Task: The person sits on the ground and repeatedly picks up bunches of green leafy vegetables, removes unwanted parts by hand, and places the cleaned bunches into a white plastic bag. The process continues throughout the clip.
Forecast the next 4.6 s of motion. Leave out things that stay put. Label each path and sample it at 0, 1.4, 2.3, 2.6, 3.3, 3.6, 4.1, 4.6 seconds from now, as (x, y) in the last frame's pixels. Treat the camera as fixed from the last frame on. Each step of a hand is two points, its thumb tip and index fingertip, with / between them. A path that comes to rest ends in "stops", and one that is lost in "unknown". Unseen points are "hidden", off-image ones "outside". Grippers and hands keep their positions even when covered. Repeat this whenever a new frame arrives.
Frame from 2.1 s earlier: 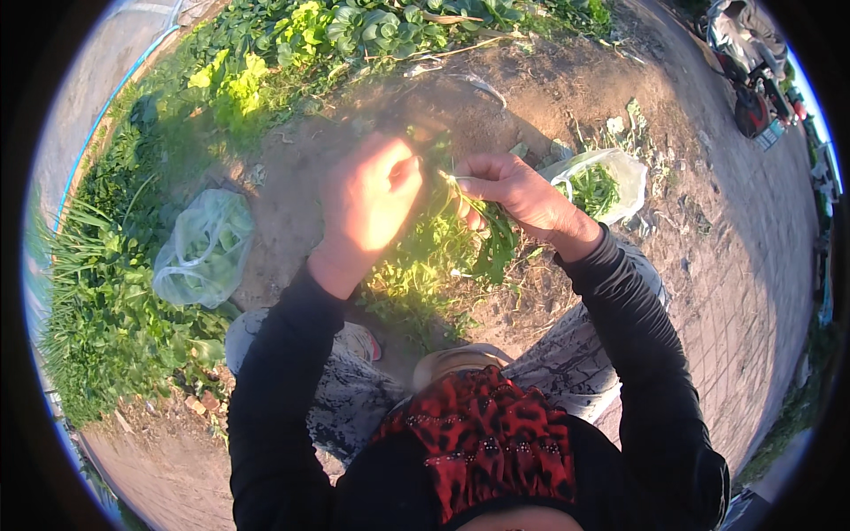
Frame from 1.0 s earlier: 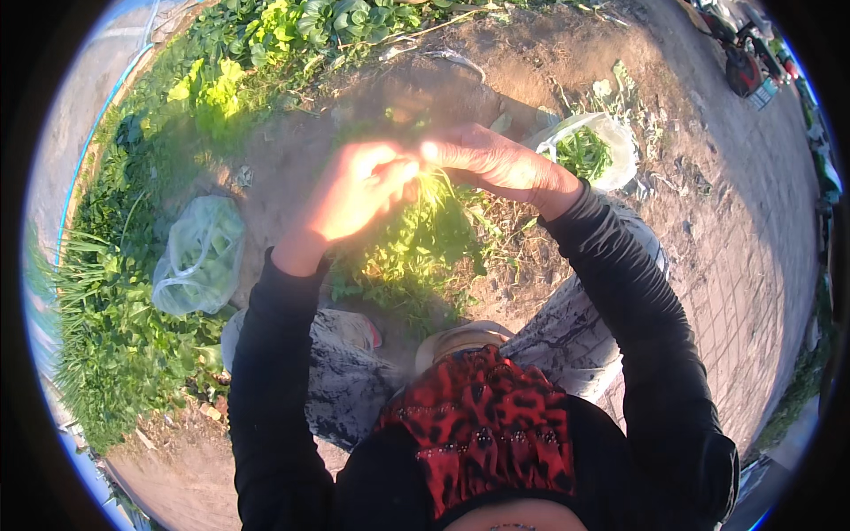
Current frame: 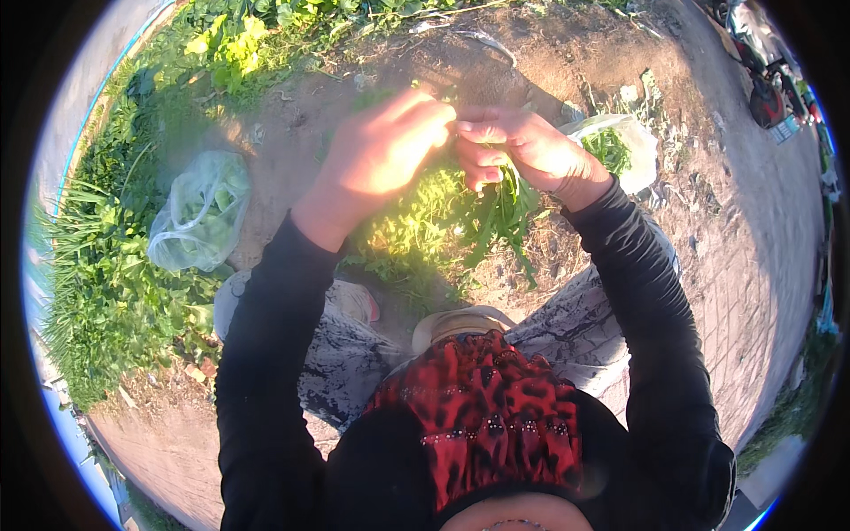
bunch of leafy greens: (502, 206) (503, 171) (472, 195) (475, 184) (477, 185) (485, 191) (483, 198) (479, 197)
left hand: (433, 136)/(443, 121) (413, 275)/(411, 273) (418, 148)/(421, 148) (404, 132)/(415, 131) (433, 157)/(421, 138) (411, 148)/(409, 140) (428, 144)/(433, 124) (401, 118)/(396, 111)
right hand: (461, 121)/(446, 144) (488, 141)/(485, 127) (430, 181)/(439, 156) (446, 155)/(446, 141) (449, 143)/(442, 138) (463, 138)/(444, 126) (460, 143)/(444, 143) (450, 148)/(438, 144)

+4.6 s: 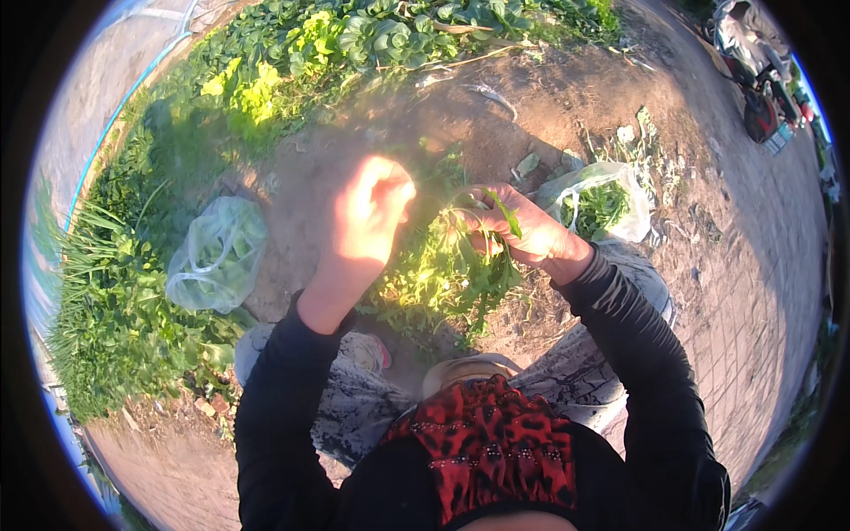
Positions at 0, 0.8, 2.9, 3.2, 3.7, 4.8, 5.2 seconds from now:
bunch of leafy greens: (483, 260) (476, 266) (473, 230) (463, 227) (456, 223) (451, 229) (467, 242)
left hand: (412, 190)/(407, 183) (421, 210)/(419, 198) (456, 221)/(437, 192) (418, 203)/(416, 188) (395, 192)/(400, 173) (379, 169)/(378, 160) (353, 201)/(357, 203)
right hand: (457, 217)/(445, 211) (468, 204)/(442, 211) (461, 162)/(458, 162) (466, 163)/(464, 164) (462, 169)/(458, 161) (452, 181)/(451, 174) (455, 200)/(461, 198)

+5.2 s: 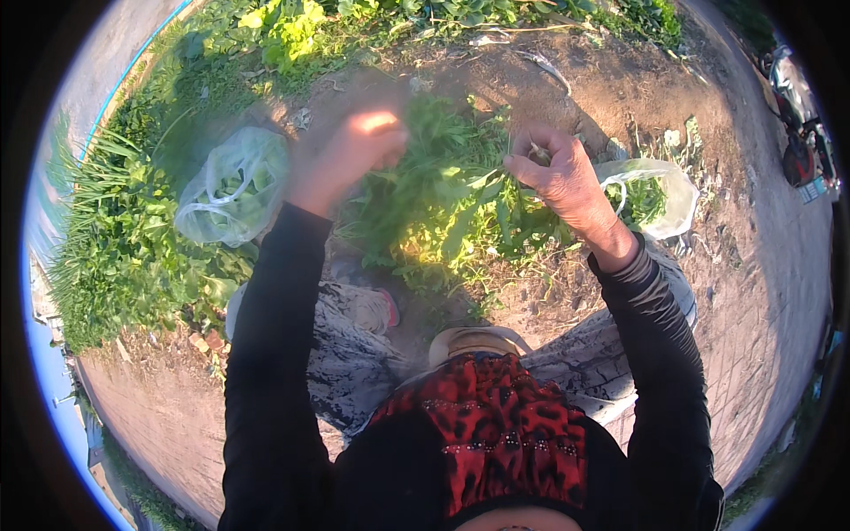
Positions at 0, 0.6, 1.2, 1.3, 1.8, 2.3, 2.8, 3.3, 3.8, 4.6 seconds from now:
bunch of leafy greens: (515, 206) (540, 186) (525, 180) (526, 184) (515, 201) (492, 202) (525, 195) (520, 212) (522, 221) (521, 220)
leafy green sprig: hidden hidden (418, 144) (444, 138) hidden hidden hidden hidden hidden hidden
left hand: (393, 143)/(397, 146) (338, 229)/(330, 230) (379, 111)/(378, 110) (392, 105)/(392, 106) (469, 138)/(467, 138) (463, 145)/(461, 149) (472, 289)/(470, 282) (483, 156)/(467, 142) (482, 185)/(469, 181) (482, 179)/(451, 179)
right hand: (511, 159)/(517, 158) (523, 143)/(532, 134) (502, 133)/(503, 127) (499, 134)/(498, 131) (485, 164)/(486, 149) (475, 166)/(475, 159) (525, 130)/(517, 126) (508, 150)/(501, 154) (499, 188)/(496, 181) (506, 167)/(500, 170)

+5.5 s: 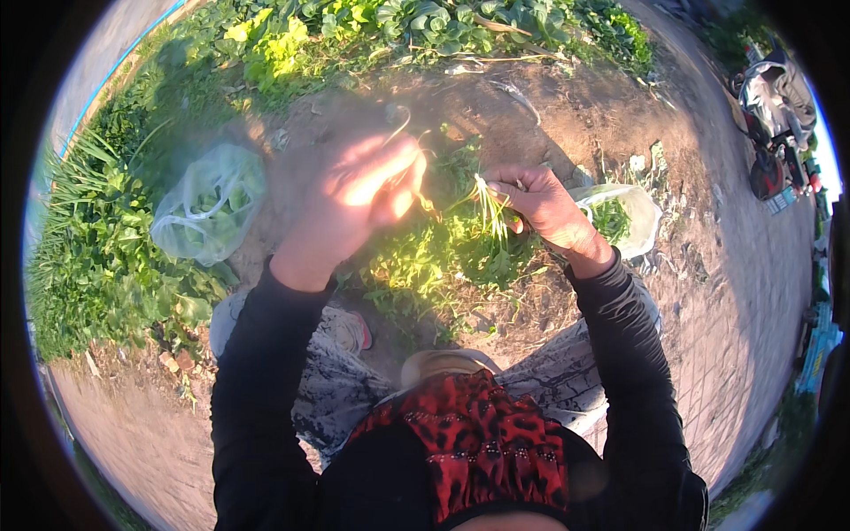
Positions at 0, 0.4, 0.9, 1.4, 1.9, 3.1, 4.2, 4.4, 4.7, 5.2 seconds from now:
bunch of leafy greens: (497, 242) (491, 245) (488, 252) (479, 234) (495, 239) (497, 211) (553, 217) (555, 220) (540, 214) (534, 241)
left hand: (414, 160)/(417, 191) (440, 190)/(437, 182) (412, 162)/(422, 146) (463, 182)/(449, 183) (442, 120)/(441, 143) (471, 179)/(484, 201) (344, 194)/(340, 192) (331, 235)/(326, 234) (336, 244)/(333, 242) (338, 172)/(336, 176)
right hand: (487, 188)/(476, 190) (483, 192)/(470, 191) (485, 193)/(470, 196) (492, 162)/(479, 167) (508, 150)/(477, 160) (520, 135)/(502, 142) (561, 138)/(563, 162) (565, 147)/(564, 169) (547, 147)/(550, 167) (511, 163)/(519, 172)

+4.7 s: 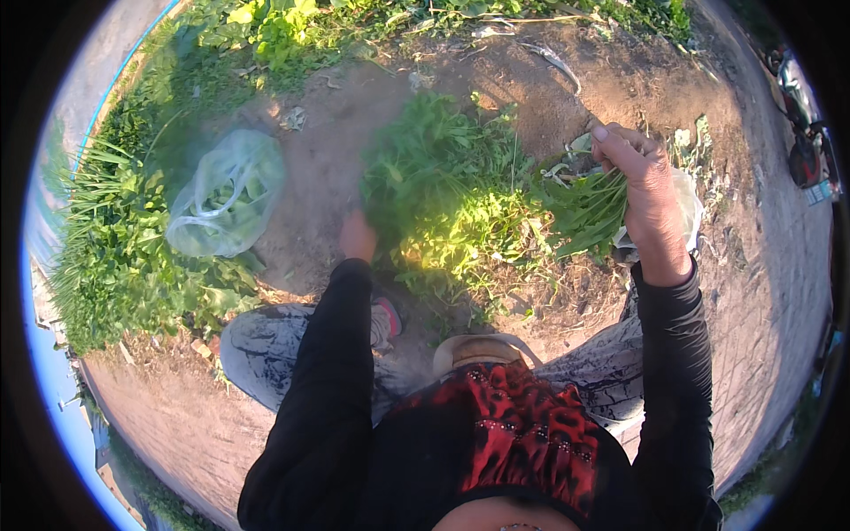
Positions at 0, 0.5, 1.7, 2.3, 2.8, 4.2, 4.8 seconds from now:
bunch of leafy greens: (590, 210) (581, 242) (559, 219) (568, 225) (562, 218) (555, 225) (578, 213)
left hand: (364, 223)/(361, 221) (359, 153)/(357, 157) (488, 112)/(489, 118) (508, 141)/(511, 132) (487, 124)/(481, 114) (496, 140)/(500, 139) (559, 188)/(557, 156)
right hand: (599, 129)/(601, 154) (556, 148)/(565, 158) (525, 134)/(511, 138) (523, 142)/(507, 145) (537, 127)/(520, 136) (536, 141)/(514, 134) (587, 104)/(574, 96)

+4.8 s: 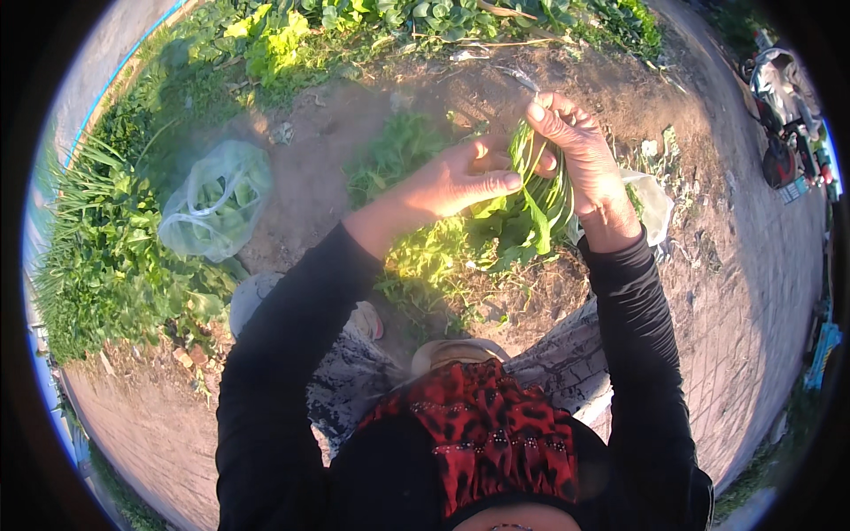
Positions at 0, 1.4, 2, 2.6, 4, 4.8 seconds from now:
bunch of leafy greens: (534, 202) (512, 207) (517, 222) (513, 231) (511, 236) (501, 216)
left hand: (516, 180)/(516, 157) (453, 135)/(482, 156) (463, 153)/(459, 145) (449, 155)/(445, 147) (462, 165)/(465, 154) (442, 147)/(446, 144)
right hand: (535, 107)/(525, 102) (465, 170)/(458, 162) (474, 162)/(478, 159) (476, 168)/(467, 170) (473, 174)/(470, 179) (482, 157)/(480, 141)

